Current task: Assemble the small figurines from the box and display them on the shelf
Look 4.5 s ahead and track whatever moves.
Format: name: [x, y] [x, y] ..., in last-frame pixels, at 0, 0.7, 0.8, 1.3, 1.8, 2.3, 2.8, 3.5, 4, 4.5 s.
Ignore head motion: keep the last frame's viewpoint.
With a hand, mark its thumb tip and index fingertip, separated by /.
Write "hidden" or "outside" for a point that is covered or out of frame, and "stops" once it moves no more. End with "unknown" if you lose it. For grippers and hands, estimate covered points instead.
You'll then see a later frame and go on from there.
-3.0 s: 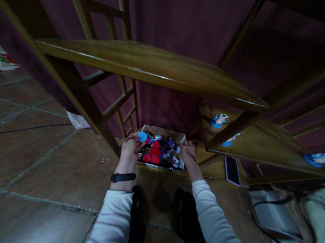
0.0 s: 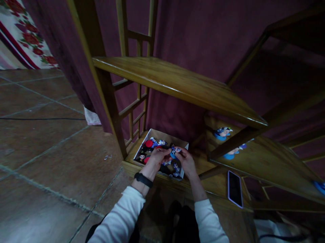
round blue figurine base: [173, 155] [171, 157] [170, 157] [174, 154] [174, 184] [183, 220] [181, 233] [185, 228] [181, 232] [184, 227]
small white and purple figurine: [176, 151] [174, 153] [173, 152] [171, 157] [175, 177] [185, 210] [182, 220] [185, 216] [183, 220] [184, 222]
left hand: [173, 150]/[171, 152] [172, 153]/[168, 153] [171, 153]/[167, 153] [171, 156]/[171, 152] [174, 178]/[174, 173] [182, 220]/[181, 206] [183, 227]/[182, 218] [186, 225]/[184, 216] [183, 227]/[181, 216] [184, 233]/[180, 204]
right hand: [176, 154]/[175, 148] [174, 156]/[171, 150] [174, 155]/[173, 148] [178, 157]/[177, 151] [182, 185]/[181, 178] [190, 224]/[188, 213] [187, 236]/[185, 222] [192, 236]/[188, 221] [190, 242]/[187, 224] [194, 239]/[193, 228]

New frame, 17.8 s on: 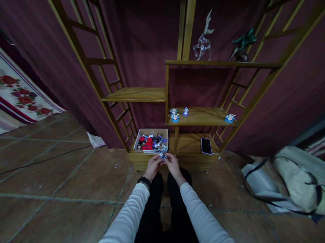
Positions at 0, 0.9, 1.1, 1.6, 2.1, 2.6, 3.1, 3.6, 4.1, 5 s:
round blue figurine base: [163, 159] [165, 158] [165, 160] [164, 160] [163, 159] [164, 160] [170, 163] [174, 162] [172, 156] [171, 157]
small white and purple figurine: [162, 155] [161, 157] [162, 157] [164, 156] [164, 154] [165, 155] [170, 158] [173, 157] [173, 158] [170, 160]
left hand: [164, 159]/[163, 156] [166, 159]/[164, 157] [165, 159]/[164, 155] [163, 159]/[162, 156] [162, 157]/[162, 155] [164, 157]/[164, 154] [170, 161]/[169, 157] [174, 159]/[173, 156] [172, 158]/[170, 155] [170, 156]/[169, 156]
right hand: [165, 158]/[165, 155] [166, 160]/[164, 157] [167, 159]/[165, 156] [165, 159]/[165, 157] [165, 157]/[166, 157] [167, 158]/[168, 157] [172, 161]/[173, 160] [176, 159]/[177, 157] [175, 158]/[175, 155] [172, 156]/[173, 155]

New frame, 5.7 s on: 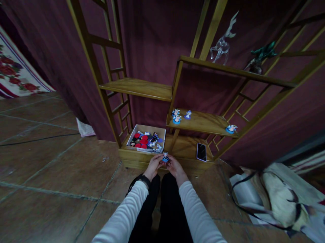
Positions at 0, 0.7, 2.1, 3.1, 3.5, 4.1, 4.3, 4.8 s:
small white and purple figurine: [166, 155] [165, 157] [168, 155] [171, 157] [172, 157] [168, 158] [168, 158] [170, 160]
left hand: [164, 157]/[164, 156] [166, 159]/[165, 157] [165, 158]/[165, 153] [168, 161]/[167, 154] [170, 162]/[169, 155] [167, 163]/[168, 155] [166, 163]/[168, 156] [164, 163]/[169, 157]

